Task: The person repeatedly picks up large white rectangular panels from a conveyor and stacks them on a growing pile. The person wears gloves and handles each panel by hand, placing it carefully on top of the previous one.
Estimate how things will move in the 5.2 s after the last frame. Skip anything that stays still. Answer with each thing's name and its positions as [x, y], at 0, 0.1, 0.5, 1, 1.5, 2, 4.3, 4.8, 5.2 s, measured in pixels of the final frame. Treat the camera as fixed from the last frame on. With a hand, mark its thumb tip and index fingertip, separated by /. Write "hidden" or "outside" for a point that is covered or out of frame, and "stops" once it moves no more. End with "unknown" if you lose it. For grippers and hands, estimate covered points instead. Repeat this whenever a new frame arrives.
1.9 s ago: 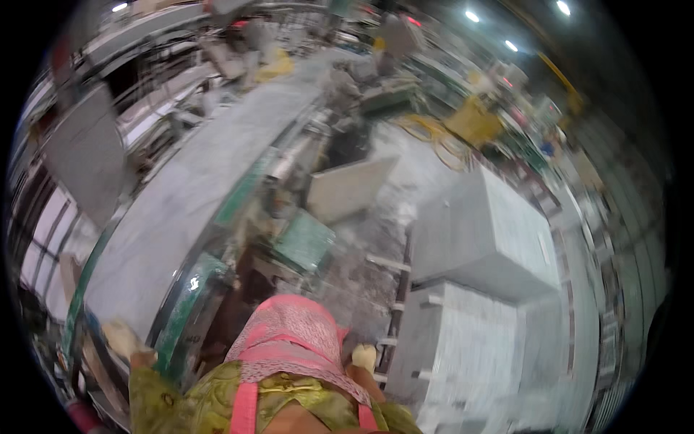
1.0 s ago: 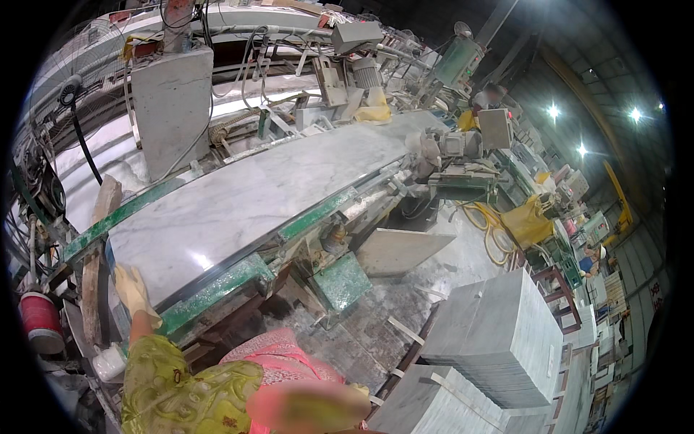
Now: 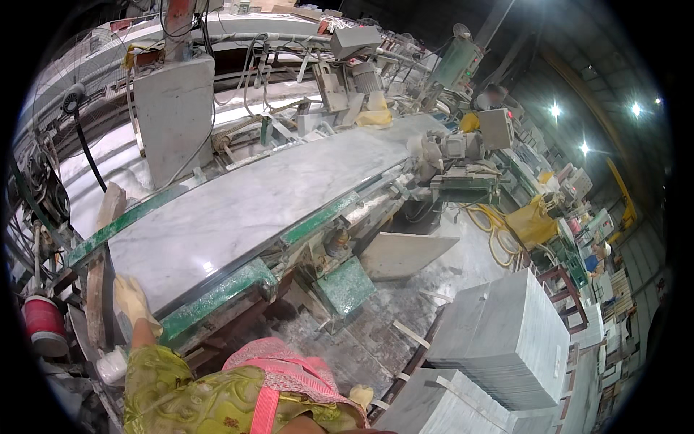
white marble panel: [190, 237] [189, 236] [188, 234] [187, 236] [184, 242] [186, 241] [180, 241] [174, 240] [177, 261]
left hand: [131, 279]/[117, 274] [130, 280]/[117, 275] [130, 285]/[117, 281] [130, 291]/[117, 286] [128, 294]/[115, 291] [126, 295]/[112, 290] [115, 293]/[116, 295] [108, 287]/[111, 289] [106, 279]/[115, 280]
right hand: [358, 387]/[358, 389] [358, 387]/[357, 388] [359, 385]/[358, 387] [361, 387]/[362, 388] [368, 390]/[369, 393] [372, 393]/[374, 395] [256, 200]/[260, 211] [242, 204]/[252, 219] [244, 240]/[251, 239]

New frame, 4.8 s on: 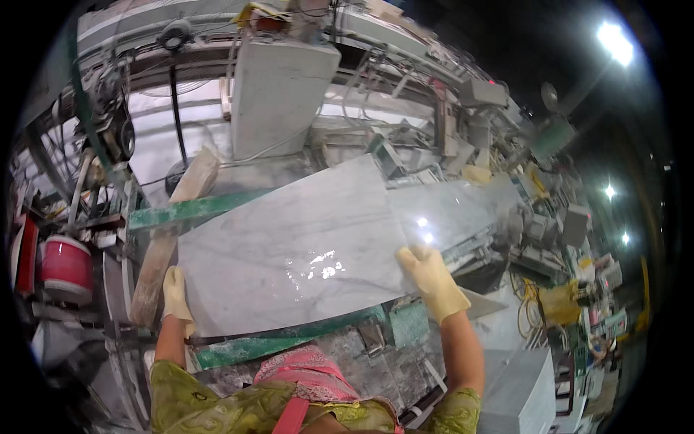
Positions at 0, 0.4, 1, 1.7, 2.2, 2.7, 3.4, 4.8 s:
white marble panel: [295, 254] [286, 272] [295, 291] [433, 420] outside outside outside outside
left hand: [175, 272]/[173, 269] [172, 260]/[180, 260] [155, 232]/[165, 231] [481, 313]/[484, 312] [510, 429]/outside [481, 400]/[482, 397] outside outside
right hand: [400, 249]/[402, 264] [384, 280]/[380, 274] [388, 296]/[372, 305] outside outside outside outside outside

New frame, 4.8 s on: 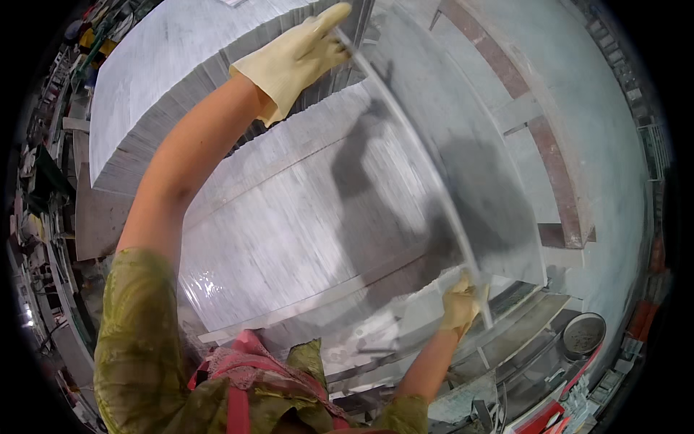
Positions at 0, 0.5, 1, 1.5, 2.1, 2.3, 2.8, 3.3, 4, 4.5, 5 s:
white marble panel: [434, 174] [444, 151] [444, 151] [444, 151] [444, 151] [444, 151] [444, 151] [444, 151] [444, 151] hidden hidden
left hand: [345, 60]/[360, 52] [194, 279]/[200, 275] [180, 320]/[186, 321] [183, 363]/[190, 366] [160, 340]/[166, 338] [157, 347]/[162, 344] [137, 362]/[140, 359] [101, 353]/[99, 351] stops
right hand: [473, 274]/[472, 268] [411, 271]/[410, 265] [245, 325]/[247, 323] [238, 343]/[243, 336] [251, 313]/[256, 315] [245, 302]/[250, 307] [220, 292]/[224, 295] [170, 304]/[173, 300] [148, 315]/[155, 310] [180, 297]/[186, 294] [175, 280]/[178, 282]

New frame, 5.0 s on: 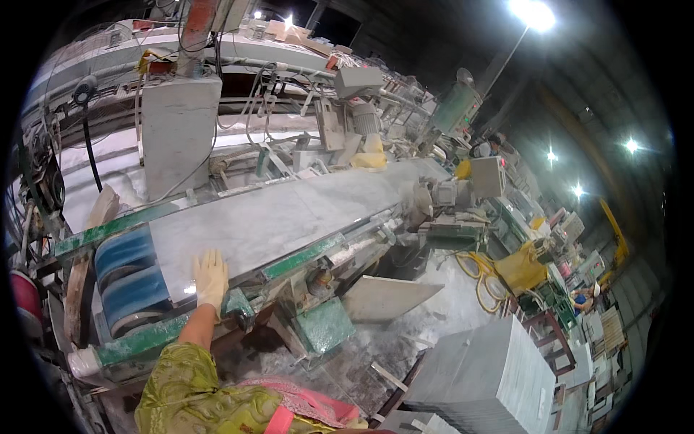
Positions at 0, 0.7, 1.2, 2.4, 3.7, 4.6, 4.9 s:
right hand: [356, 415]/[353, 417] [357, 410]/[355, 412] [357, 418]/[355, 419] [360, 428]/[360, 429] stops

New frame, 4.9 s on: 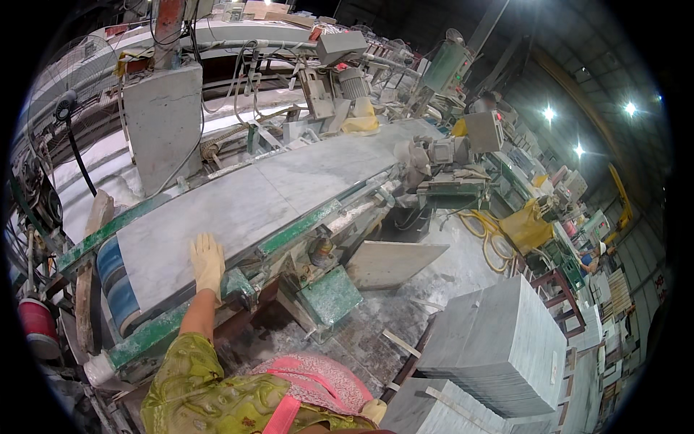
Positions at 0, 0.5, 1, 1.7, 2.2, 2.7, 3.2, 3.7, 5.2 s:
white marble panel: [202, 228] [202, 228] [202, 228] [202, 228] [202, 228] [202, 228] [193, 242] [187, 244] [165, 238]
right hand: [376, 401]/[375, 402] [379, 400]/[375, 404] [379, 400]/[377, 403] [379, 399]/[376, 400] [363, 400]/[362, 400] [371, 397]/[369, 397] [380, 394]/[375, 394] [382, 386]/[380, 388] [350, 384]/[349, 385]

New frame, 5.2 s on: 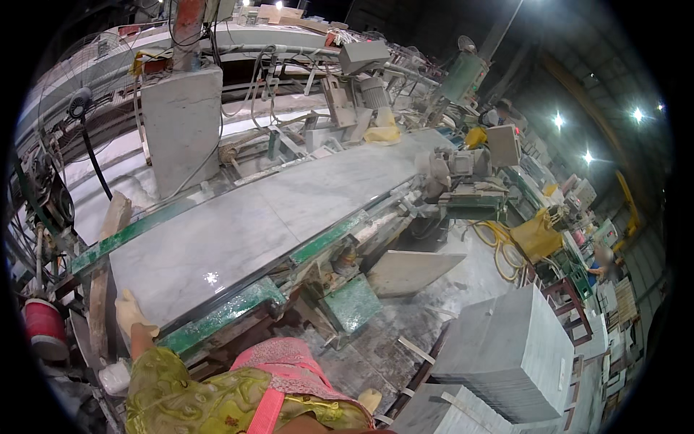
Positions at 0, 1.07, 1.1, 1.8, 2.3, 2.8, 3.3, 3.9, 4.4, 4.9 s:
white marble panel: [201, 250] [192, 259] [192, 259] [184, 260] [183, 258] [174, 256] [161, 246] [181, 273] [222, 296] [394, 421]
left hand: [126, 289]/[124, 300] [121, 303]/[124, 313] [119, 303]/[126, 313] [113, 292]/[110, 296] [110, 291]/[105, 293] [113, 298]/[113, 299] [104, 309]/[105, 308] [108, 290]/[118, 292] [115, 240]/[129, 245] [418, 286]/[417, 292]
right hand: [370, 389]/[368, 390] [360, 375]/[358, 377] [360, 375]/[357, 376] [362, 343]/[356, 343] [321, 269]/[321, 266] [259, 228]/[274, 224] [224, 216]/[232, 228] [257, 271]/[260, 274] [344, 321]/[331, 326] outside

